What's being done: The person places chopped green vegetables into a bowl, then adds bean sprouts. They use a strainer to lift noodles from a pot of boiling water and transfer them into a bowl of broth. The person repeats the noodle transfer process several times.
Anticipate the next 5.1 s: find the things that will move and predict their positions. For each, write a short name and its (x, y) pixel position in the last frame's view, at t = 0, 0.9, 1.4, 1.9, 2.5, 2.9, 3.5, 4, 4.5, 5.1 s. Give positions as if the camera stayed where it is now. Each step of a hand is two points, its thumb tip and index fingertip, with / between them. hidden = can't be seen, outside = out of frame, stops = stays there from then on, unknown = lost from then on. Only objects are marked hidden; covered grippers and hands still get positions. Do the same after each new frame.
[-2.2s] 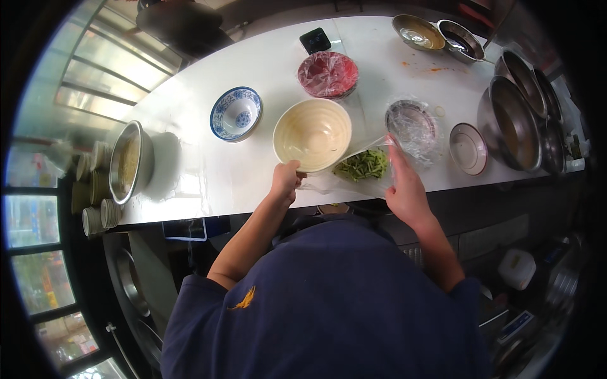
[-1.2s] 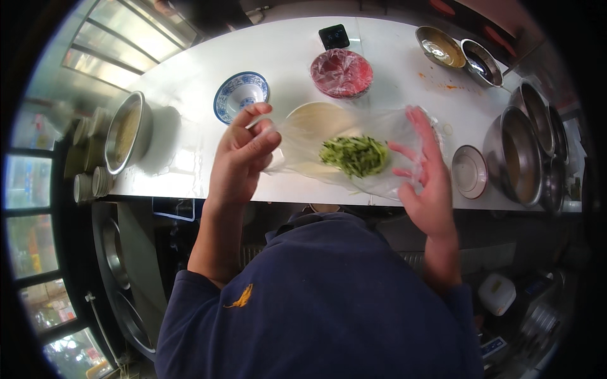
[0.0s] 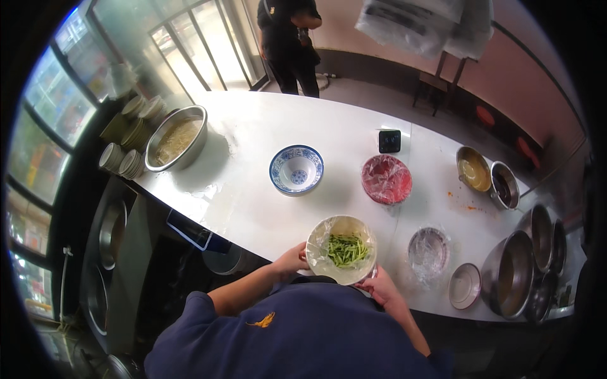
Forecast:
cream ribbed bowl: (341, 250) (342, 249) (353, 250) (321, 233) (262, 188) (251, 183) (229, 168) (223, 177) (253, 209) (238, 198)
clear plastic bag of shredded green vegetables: (346, 250) (345, 250) (354, 252) (323, 234) (264, 188) (253, 184) (230, 170) (225, 178) (255, 210) (239, 199)
handful of bean sprouts: hidden hidden hidden hidden (186, 146) (176, 136) (171, 138) (222, 174) (254, 207) (238, 196)
left hand: (315, 268)/(320, 246) (276, 256)/(271, 243) (215, 170)/(215, 161) (200, 155)/(188, 151) (191, 148)/(189, 140) (178, 137)/(177, 129) (174, 143)/(174, 133) (190, 148)/(192, 135) (181, 149)/(183, 148) (224, 197)/(229, 182)
right hand: (361, 284)/(364, 260) (387, 253)/(386, 244) (369, 277)/(366, 264) (333, 271)/(337, 257) (284, 218)/(286, 201) (272, 206)/(276, 193) (245, 184)/(253, 174) (240, 192)/(249, 181) (277, 231)/(288, 216) (258, 214)/(262, 206)

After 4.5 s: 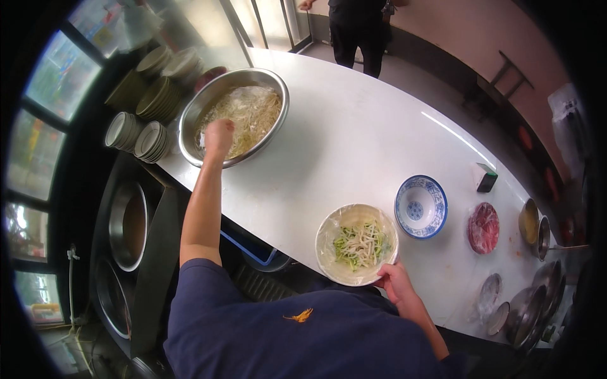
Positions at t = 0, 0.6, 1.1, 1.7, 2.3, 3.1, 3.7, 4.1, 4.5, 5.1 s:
cream ribbed bowl: (357, 244) (336, 227) (311, 224) (303, 221) stops
clear plastic bag of shredded green vegetables: (358, 245) (338, 229) (313, 227) (305, 226) stops
handful of bean sprouts: (361, 244) (339, 227) (316, 224) (307, 221) stops
left hand: (230, 128)/(231, 126) (321, 227)/(330, 208) (213, 205)/(200, 223) (203, 186)/(199, 184) (284, 352)/(283, 350) (301, 368)/(298, 363) outside outside/(288, 378) outside outside
right hand: (380, 271)/(382, 246) (359, 248)/(354, 231) (334, 244)/(331, 226) (345, 246)/(339, 238) (396, 311)/(389, 306) (375, 335)/(369, 332) unknown

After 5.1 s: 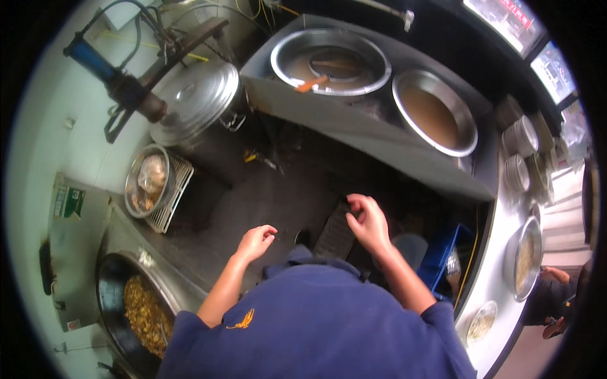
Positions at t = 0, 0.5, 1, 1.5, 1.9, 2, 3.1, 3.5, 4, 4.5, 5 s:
pair of long wooden chopsticks: (336, 63) (336, 63) (338, 60) (337, 58) (326, 69) (334, 63) (373, 115) (340, 155) (355, 252) (357, 236) (360, 261)
left hand: (271, 238)/(274, 232) (313, 94)/(311, 87) (326, 95)/(319, 99) (310, 99)/(308, 95) (301, 106)/(299, 102) (308, 103)/(303, 104) (211, 176)/(214, 169) (218, 181)/(221, 174) (220, 193)/(223, 192) (225, 195)/(225, 196) (237, 189)/(238, 189)
right hand: (350, 215)/(351, 200) (342, 179)/(340, 170) (356, 96)/(352, 94) (341, 65)/(343, 53) (331, 68)/(334, 67) (330, 55)/(335, 56) (357, 79)/(357, 88) (334, 154)/(333, 161) (348, 264)/(346, 267) (347, 245)/(344, 248) (347, 266)/(343, 266)

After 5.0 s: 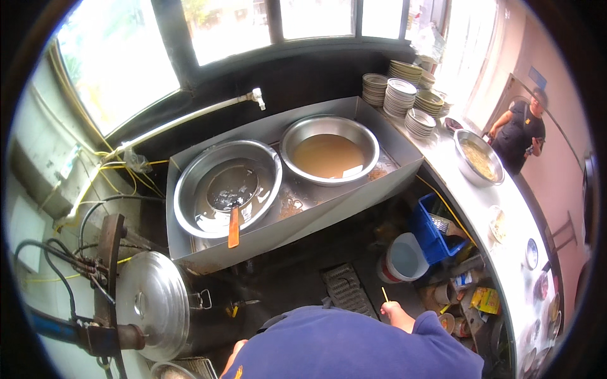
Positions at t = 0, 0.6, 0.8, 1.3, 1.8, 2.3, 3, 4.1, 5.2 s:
pair of long wooden chopsticks: (386, 297) (380, 292) (381, 296) (381, 304) (382, 302) (365, 301) (370, 328) (381, 308) (274, 305)
left hand: (253, 344)/(253, 343) (246, 345)/(246, 344) (243, 347)/(242, 346) (238, 359)/(238, 357) (244, 360)/(241, 357) (238, 360)/(238, 359) (174, 312)/(169, 300) (144, 302)/(137, 293) (235, 326)/(236, 323)
right hand: (382, 309)/(380, 311) (379, 304)/(381, 304) (381, 307)/(382, 308) (380, 316)/(382, 316) (373, 314)/(375, 314) (361, 315)/(363, 315) (364, 330)/(370, 332) (348, 313)/(351, 313) (246, 321)/(246, 318)

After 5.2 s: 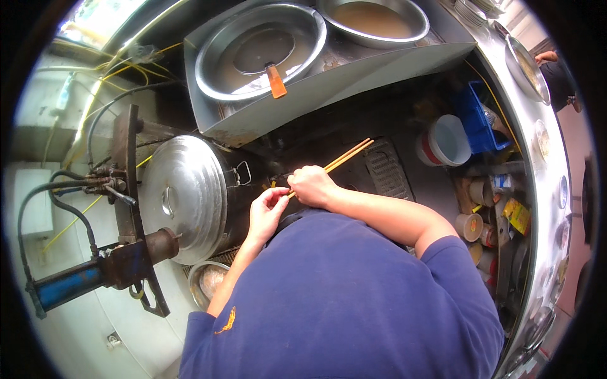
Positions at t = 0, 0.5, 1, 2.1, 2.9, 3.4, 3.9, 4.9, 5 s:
pair of long wooden chopsticks: (330, 167) (332, 172) hidden hidden hidden hidden hidden (352, 135) (342, 141)
small lump of brown dough: hidden hidden hidden (242, 311) (242, 311) (242, 311) (246, 307) (224, 314) (227, 315)
left hand: (288, 197)/(288, 192) (296, 203)/(293, 188) (225, 221)/(217, 217) (232, 239)/(231, 235) (229, 269)/(210, 280) (226, 274)/(211, 279) (247, 306)/(241, 305) (228, 315)/(225, 318) (233, 316)/(224, 317)
right hand: (297, 190)/(297, 186) (301, 188)/(304, 186) (390, 181)/(399, 184) (364, 141)/(372, 142) (369, 142)/(374, 142) (371, 143)/(376, 143) (377, 142)/(381, 142) (357, 148)/(362, 148) (345, 152)/(352, 152)

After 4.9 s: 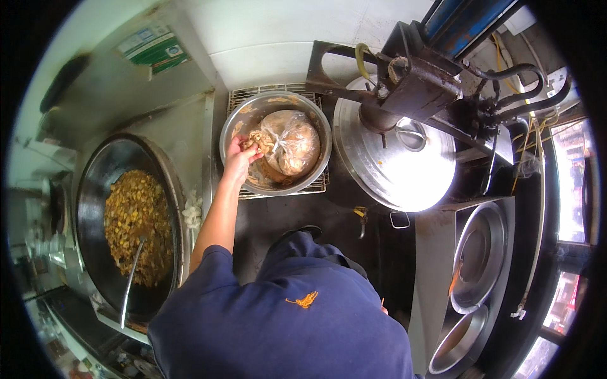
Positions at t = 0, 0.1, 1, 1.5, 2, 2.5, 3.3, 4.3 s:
pair of long wooden chopsticks: (382, 302) (385, 299) (379, 292) (376, 289) (371, 296) (365, 304) (369, 290) (330, 224)
small lump of brown dough: (259, 142) (259, 148) (291, 198) (250, 149) (249, 152) (249, 152) hidden hidden
clear plastic bag of brown dough: (290, 144) (290, 144) (290, 144) (290, 144) (290, 144) (291, 144) (289, 155) (290, 165)
left hand: (254, 144)/(250, 137) (254, 153)/(253, 139) (293, 184)/(299, 189) (258, 153)/(247, 134) (288, 142)/(279, 149) (276, 125)/(280, 131) (266, 128)/(271, 134) (263, 145)/(261, 149)
right hand: (371, 303)/(369, 306) (375, 299)/(373, 303) (369, 302)/(367, 305) (363, 287)/(361, 289) (356, 294)/(353, 297) (356, 300)/(353, 304) (359, 286)/(356, 291) (311, 203)/(322, 198)

